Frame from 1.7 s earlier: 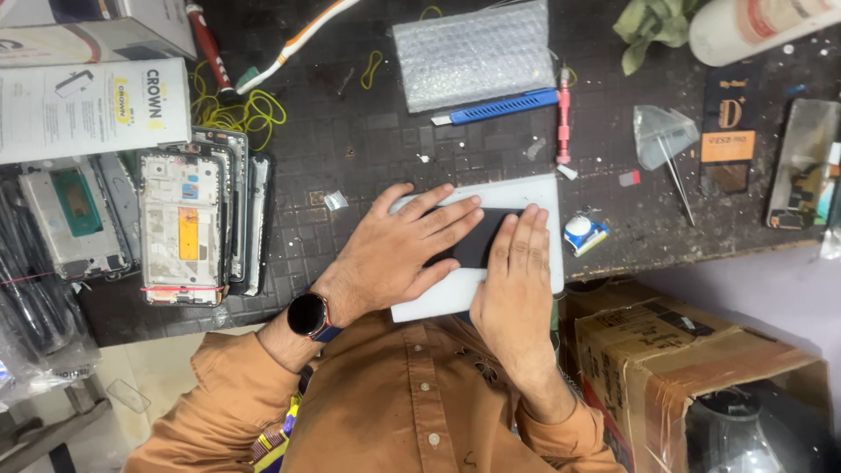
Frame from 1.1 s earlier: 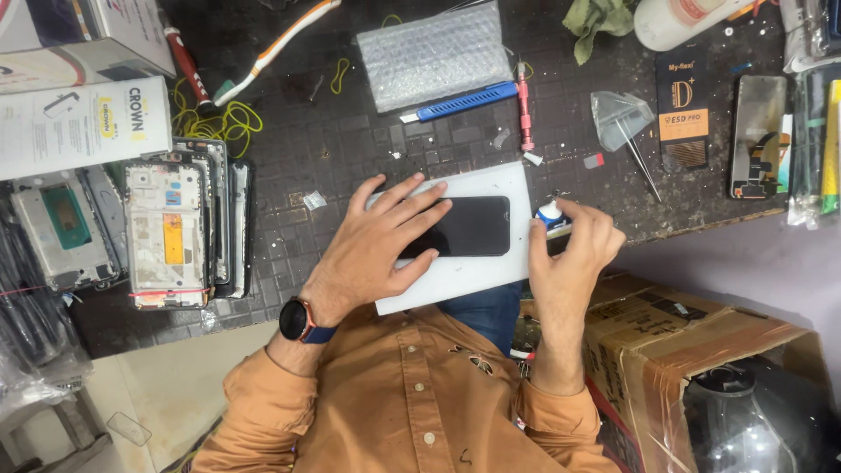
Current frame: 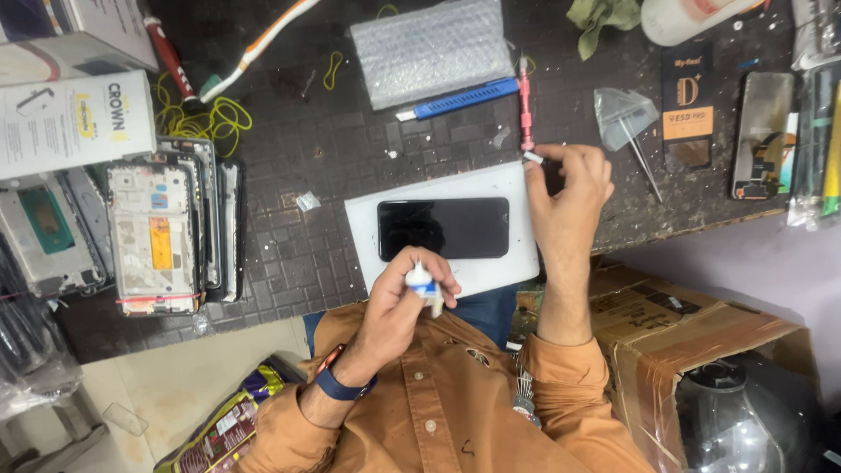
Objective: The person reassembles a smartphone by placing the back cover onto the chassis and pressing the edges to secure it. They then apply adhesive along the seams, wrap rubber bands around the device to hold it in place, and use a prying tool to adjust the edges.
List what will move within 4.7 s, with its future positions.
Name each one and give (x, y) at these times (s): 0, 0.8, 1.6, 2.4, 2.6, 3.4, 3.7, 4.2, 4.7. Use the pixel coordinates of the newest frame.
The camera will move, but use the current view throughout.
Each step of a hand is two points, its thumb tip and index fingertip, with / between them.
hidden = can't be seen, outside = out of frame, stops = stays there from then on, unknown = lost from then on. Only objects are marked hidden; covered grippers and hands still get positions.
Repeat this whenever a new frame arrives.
blue and white glue tube: (423, 284) (450, 262) (458, 268) (450, 276) (446, 277) (492, 229) (642, 70) stops
small white glue cap: (532, 156) (520, 256) (510, 279) (495, 286) (489, 284) (536, 239) (635, 47) stops
bubble wrap pouch: (431, 53) (431, 53) (431, 53) (431, 53) (431, 53) (431, 53) (431, 53) (431, 53) (466, 37)
left hand: (429, 275)/(438, 277) (441, 241)/(466, 233) (468, 280)/(472, 240) (469, 285)/(466, 251) (468, 286)/(463, 250) (457, 279)/(436, 226) (360, 200)/(344, 189) (326, 112)/(303, 89) (425, 58)/(378, 11)
right hand: (532, 169)/(540, 153) (507, 261)/(507, 252) (515, 284)/(516, 268) (498, 287)/(505, 276) (493, 284)/(498, 273) (533, 236)/(538, 236) (598, 170)/(612, 141) (572, 169)/(573, 158) (567, 164)/(564, 156)

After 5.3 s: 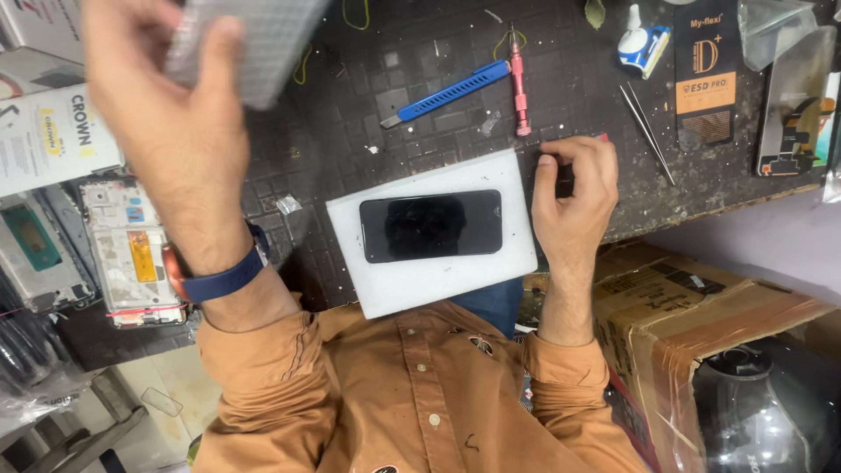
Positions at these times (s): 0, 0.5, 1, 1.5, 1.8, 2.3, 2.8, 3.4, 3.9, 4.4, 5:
dark blue smartphone: (431, 226) (431, 226) (431, 226) (440, 235) (441, 238) (436, 257) (435, 269) (413, 289) (455, 305) (464, 316) (440, 284)
bubble wrap pouch: (256, 39) (198, 120) stops
yellow rubber band: (510, 43) (510, 43) hidden hidden hidden hidden hidden (493, 280) hidden hidden hidden
left hand: (239, 48)/(185, 29) (414, 250)/(352, 174) (417, 273)/(379, 201) (414, 272)/(383, 205) (415, 269)/(386, 207) (407, 275)/(390, 245) (403, 291)/(407, 234) (404, 281)/(437, 225) (451, 323)/(483, 296) (464, 321)/(473, 283) (445, 331)/(429, 306)
right hand: (550, 156)/(548, 146) (535, 84)/(528, 74) (508, 52)/(516, 56) unknown

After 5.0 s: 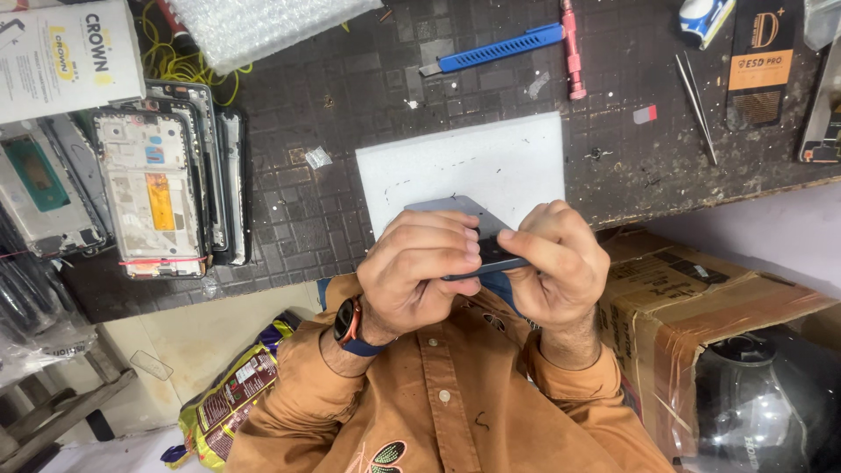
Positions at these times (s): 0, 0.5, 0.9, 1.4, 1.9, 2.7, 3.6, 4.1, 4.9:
dark blue smartphone: (473, 239) (465, 236) (458, 234) (451, 246) (394, 296) (403, 283) (420, 275) (446, 296) (434, 240)
white foam pad: (463, 191) (463, 191) (463, 191) (465, 201) (471, 212) stops
yellow rubber band: hidden hidden hidden hidden hidden hidden hidden (506, 239) (439, 238)
left hand: (485, 282)/(470, 255) (484, 287)/(473, 258) (491, 291)/(469, 263) (459, 305)/(437, 269) (289, 366)/(328, 237) (363, 325)/(373, 231) (411, 284)/(474, 207) (455, 288)/(484, 188) (369, 195)/(450, 191)
right hand: (485, 253)/(505, 233) (493, 282)/(507, 251) (484, 288)/(494, 257) (460, 264)/(486, 242) (448, 314)/(446, 322) (439, 337)/(413, 346) (479, 329)/(475, 277) (606, 287)/(563, 172) (419, 339)/(410, 326)

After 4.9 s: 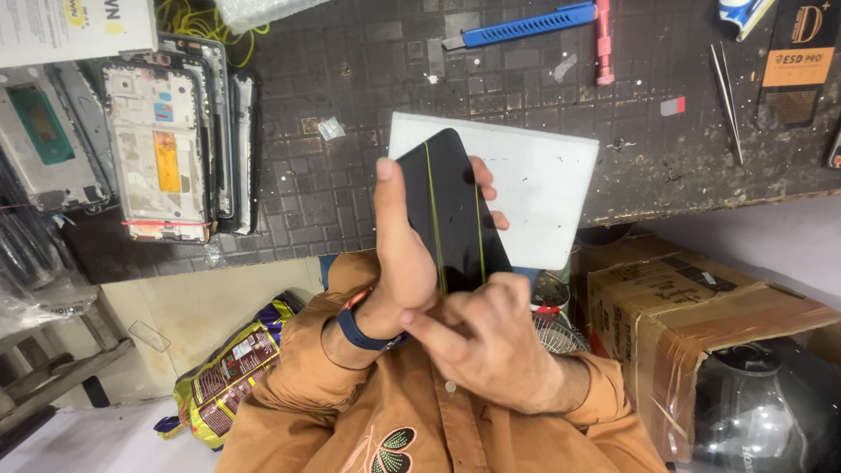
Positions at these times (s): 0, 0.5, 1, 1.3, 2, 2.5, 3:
dark blue smartphone: (449, 217) (502, 242) (437, 222) (432, 218) (471, 248) (419, 215) (379, 208)
yellow rubber band: (453, 217) (465, 169) (493, 226) (445, 233) (471, 254) (426, 219) (386, 212)
left hand: (386, 165)/(469, 168) (470, 204)/(473, 162) (449, 204)/(464, 162) (438, 193)/(428, 149) (448, 243)/(461, 183) (417, 178)/(437, 173) (335, 168)/(357, 164)
right hand: (425, 320)/(419, 305) (497, 304)/(550, 264) (661, 324)/(677, 281) (444, 331)/(435, 324) (500, 315)/(529, 297) (491, 294)/(513, 283) (447, 325)/(439, 308)

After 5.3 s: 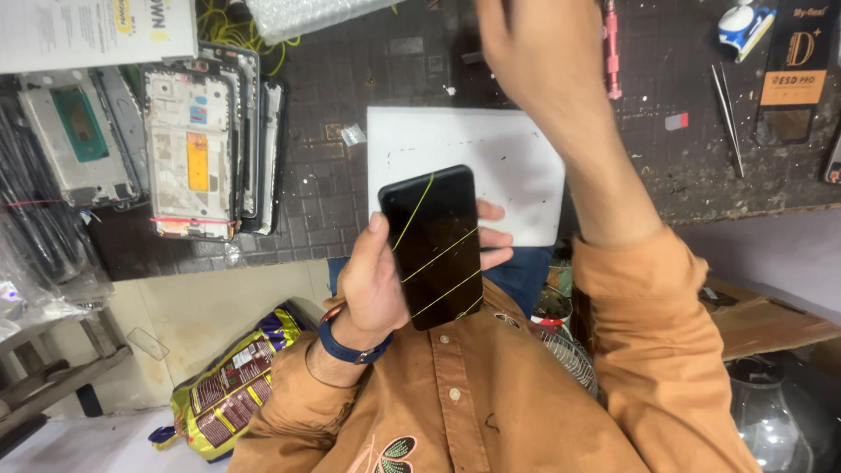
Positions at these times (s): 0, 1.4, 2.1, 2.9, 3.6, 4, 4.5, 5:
dark blue smartphone: (434, 246) (455, 286) (387, 245) (462, 300) (474, 281) (427, 256) (445, 277) (477, 250)
yellow rubber band: (438, 255) (455, 283) (383, 244) (462, 280) (441, 267) (427, 259) (445, 274) (474, 258)
yellow rubber band: hidden (441, 226) (425, 254) (460, 275) (472, 294) (460, 290) (442, 295) (459, 262)
left hand: (375, 212)/(458, 172) (411, 226)/(464, 200) (308, 182)/(368, 156) (429, 220)/(456, 200) (509, 256)/(518, 214) (392, 216)/(464, 170) (407, 223)/(498, 190) (502, 279)/(473, 202)
right hand: outside/(498, 8) (462, 237)/(454, 222) (501, 364)/(533, 312) (461, 396)/(501, 354) (450, 365)/(495, 338) (491, 353)/(539, 345) (452, 387)/(502, 348) (454, 350)/(480, 346)

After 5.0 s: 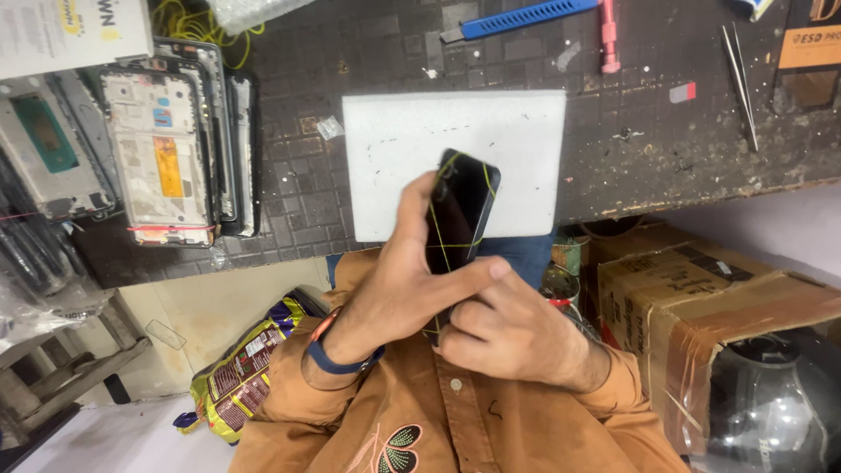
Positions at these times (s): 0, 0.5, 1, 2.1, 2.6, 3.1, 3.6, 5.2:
dark blue smartphone: (457, 236) (398, 258) (377, 259) (386, 251) (368, 248) (420, 247) (440, 234) (583, 255)
bubble wrap pouch: (255, 11) (255, 11) (255, 11) (255, 11) (255, 11) (255, 11) (255, 11) outside
yellow rubber band: (455, 246) (400, 255) (369, 254) (370, 252) (375, 263) (426, 268) (448, 249) (583, 255)
yellow rubber band: (440, 250) (416, 298) (399, 302) (399, 296) (387, 301) (413, 230) (450, 274) (569, 264)
left hand: (484, 267)/(452, 184) (366, 236)/(440, 201) (310, 229)/(393, 213) (307, 226)/(406, 203) (311, 255)/(441, 176) (365, 241)/(462, 184) (438, 240)/(445, 160) outside
right hand: (439, 342)/(465, 338) (420, 354)/(455, 332) (439, 352)/(465, 349) (444, 330)/(449, 328) (479, 320)/(502, 319) (442, 355)/(484, 306) (486, 288)/(502, 237) (578, 280)/(547, 246)

